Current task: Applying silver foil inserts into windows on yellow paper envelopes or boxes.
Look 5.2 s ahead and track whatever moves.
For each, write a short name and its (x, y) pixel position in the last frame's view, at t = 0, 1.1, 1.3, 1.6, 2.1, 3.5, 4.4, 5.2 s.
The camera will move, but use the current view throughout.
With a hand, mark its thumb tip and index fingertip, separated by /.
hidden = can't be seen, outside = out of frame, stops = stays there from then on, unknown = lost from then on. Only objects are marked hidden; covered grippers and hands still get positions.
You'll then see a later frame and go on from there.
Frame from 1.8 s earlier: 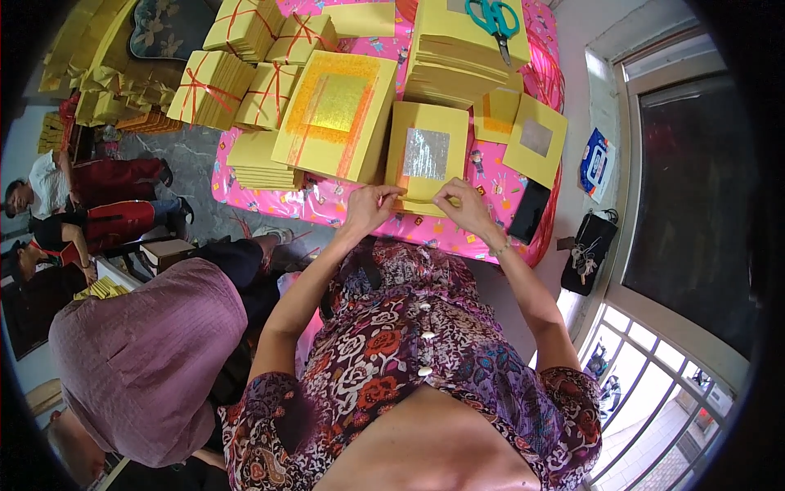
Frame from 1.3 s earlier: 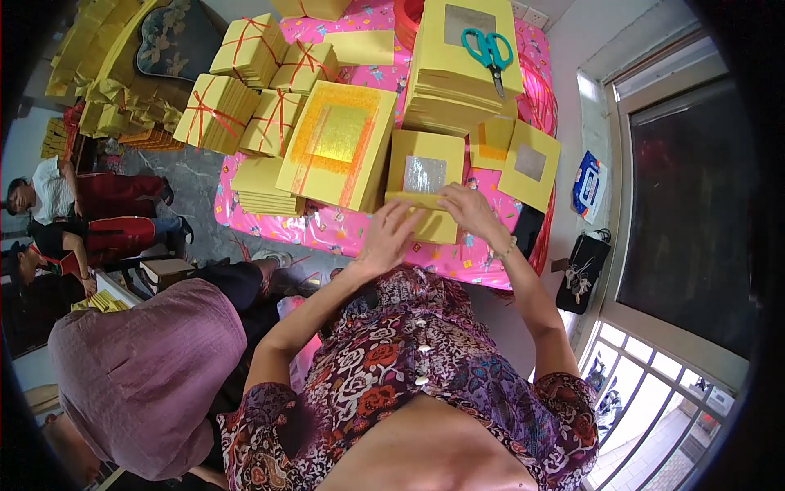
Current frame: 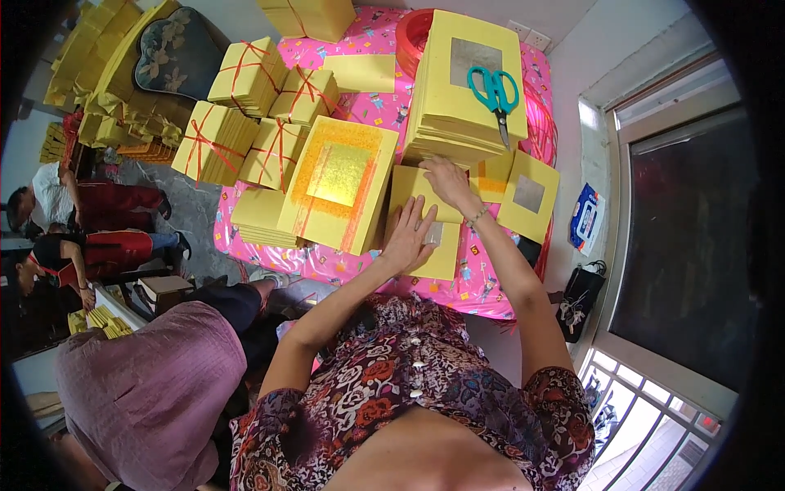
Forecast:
yellow paper sheet with silver foil square: (424, 195) (427, 193) (427, 196) (426, 196) (424, 196) (444, 224) (434, 226) (450, 236)
left hand: (433, 246)/(434, 207) (433, 254)/(430, 210) (427, 255)/(417, 209) (423, 256)/(408, 209) unknown
right hand: (427, 176)/(423, 167) (437, 216)/(443, 214) (436, 218)/(442, 216) (432, 220)/(440, 216) (451, 216)/(463, 214) (474, 231)/(472, 220) (444, 249)/(438, 252) (487, 243)/(480, 243)

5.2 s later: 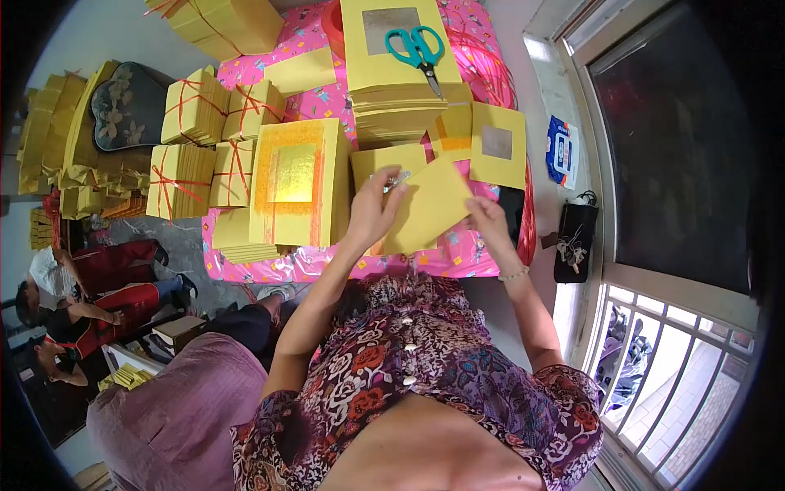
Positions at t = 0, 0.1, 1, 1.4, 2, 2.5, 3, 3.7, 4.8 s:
yellow paper sheet with silver foil square: (427, 205) (446, 189) (463, 206) stops
yellow paper sheet with silver foil square: (388, 169) (388, 169) (388, 169) (388, 169) (373, 204) (377, 201) (372, 196) (371, 167) (363, 163)
left hand: (401, 189)/(394, 179) (394, 181)/(387, 167) (389, 256)/(386, 225) (386, 256)/(384, 229) (382, 246)/(381, 236) (380, 237)/(378, 236) (384, 239)/(385, 223) (415, 221)/(407, 182) (422, 227)/(405, 186)
right hand: (468, 202)/(462, 203) (485, 199)/(478, 200) (421, 246)/(423, 229) (417, 253)/(415, 235) (414, 236)/(419, 235) (411, 233)/(416, 234) (413, 224)/(419, 222) (396, 150)/(397, 146) (385, 159)/(379, 149)

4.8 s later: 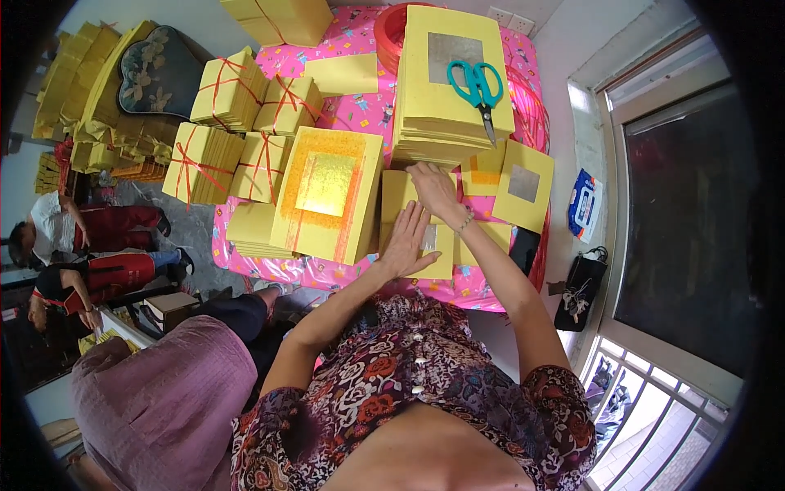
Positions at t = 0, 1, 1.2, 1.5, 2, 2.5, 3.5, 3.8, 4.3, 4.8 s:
yellow paper sheet with silver foil square: (412, 195) (420, 195) (419, 195) (421, 197) (420, 197) (422, 196) (421, 194) (443, 197) (487, 242) (484, 244)
right hand: (414, 179)/(409, 169) (432, 209)/(436, 198) (446, 222)/(456, 216) (444, 216)/(453, 218) (444, 215)/(453, 219) (433, 223)/(438, 220) (431, 224)/(430, 210) (465, 212)/(482, 193) (503, 252)/(509, 242) (491, 245)/(502, 230)

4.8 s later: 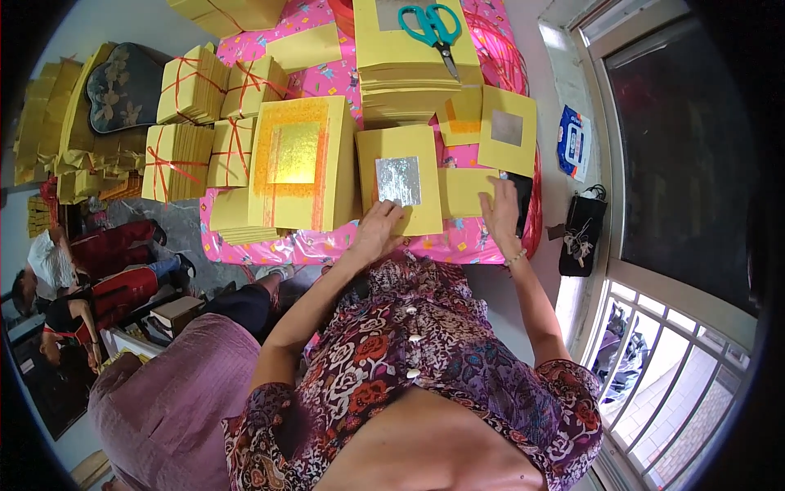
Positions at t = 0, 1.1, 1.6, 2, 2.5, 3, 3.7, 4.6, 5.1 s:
yellow paper sheet with silver foil square: (399, 180) (391, 180) (390, 169) (390, 154) (388, 147) (388, 146) (385, 148) (385, 150) (397, 148)
left hand: (399, 239)/(401, 215) (401, 217)/(397, 223) (407, 220)/(411, 194) (416, 210)/(411, 169) (420, 202)/(409, 159) (422, 203)/(409, 159) (426, 207)/(410, 160) stops
right hand: (482, 194)/(491, 178) (419, 218)/(423, 219) (423, 196)/(427, 194) (415, 137)/(420, 137) (394, 132)/(390, 125) (391, 134)/(388, 127) (389, 138)/(385, 132) (385, 137)/(387, 131) (417, 176)/(423, 172)

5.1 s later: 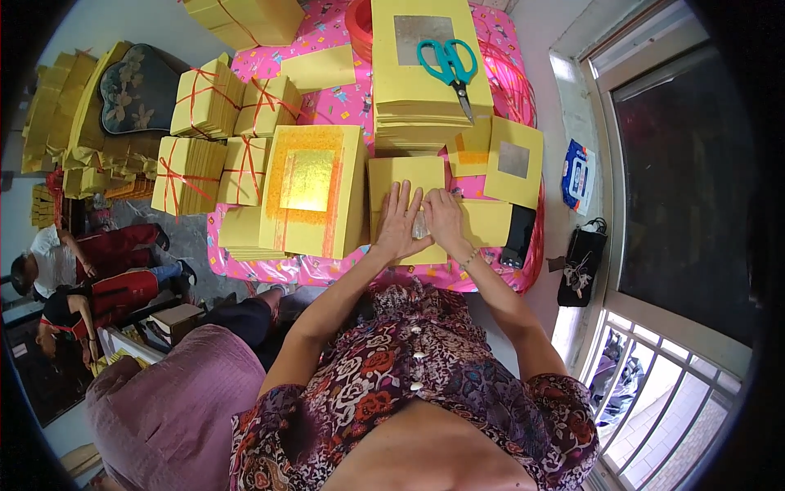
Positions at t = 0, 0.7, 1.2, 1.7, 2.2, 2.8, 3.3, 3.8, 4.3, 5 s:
yellow paper sheet with silver foil square: (408, 180) (404, 186) (407, 185) (406, 182) (482, 205) (480, 223) stops
yellow paper sheet with silver foil square: (423, 239) (423, 239) (423, 239) (423, 239) (423, 239) (423, 239) (423, 239) (411, 227) (412, 222) (409, 215)
left hand: (431, 238)/(418, 190) (413, 248)/(399, 203) (410, 232)/(399, 205) (388, 197)/(395, 199) (412, 229)/(413, 220) (402, 261)/(403, 238) (393, 262)/(397, 239) (396, 250)/(390, 245) (394, 244)/(392, 246) (409, 247)/(410, 223)
right hand: (424, 204)/(430, 201) (418, 206)/(428, 201) (419, 211)/(421, 193) (421, 203)/(425, 183) (506, 212)/(507, 202) (495, 230)/(505, 221) (429, 257)/(432, 241) (421, 257)/(426, 252) (419, 245)/(427, 246) (420, 209)/(428, 210)

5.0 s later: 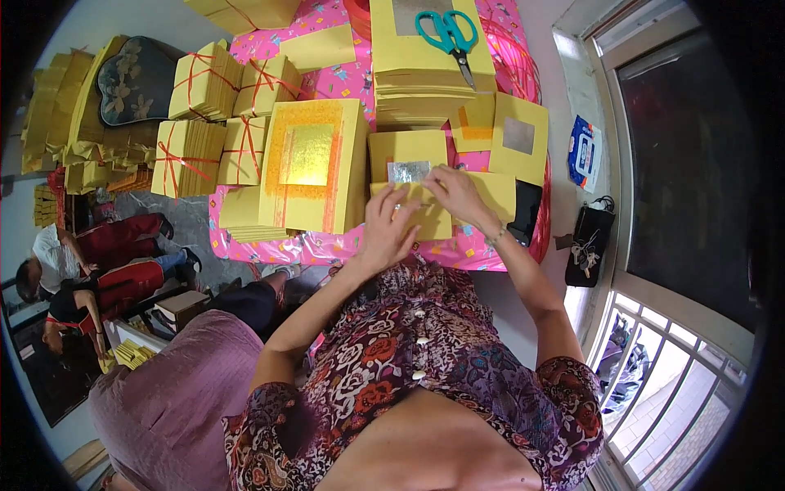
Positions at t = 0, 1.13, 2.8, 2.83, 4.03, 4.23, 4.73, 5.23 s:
yellow paper sheet with silver foil square: (408, 172) (396, 149) (401, 145) (400, 146) (417, 160) (414, 159) (456, 157) (493, 196)
left hand: (413, 223)/(414, 198) (429, 207)/(421, 166) (435, 217)/(421, 171) (435, 217)/(420, 171) (417, 207)/(406, 182) (403, 180)/(404, 184) (411, 176)/(417, 174) (411, 206)/(412, 200)
right hand: (424, 185)/(432, 186) (402, 138)/(400, 132) (415, 154)/(418, 149) (419, 161)/(423, 157) (421, 186)/(419, 170) (421, 185)/(419, 171) (463, 166)/(472, 154) (508, 200)/(514, 188)

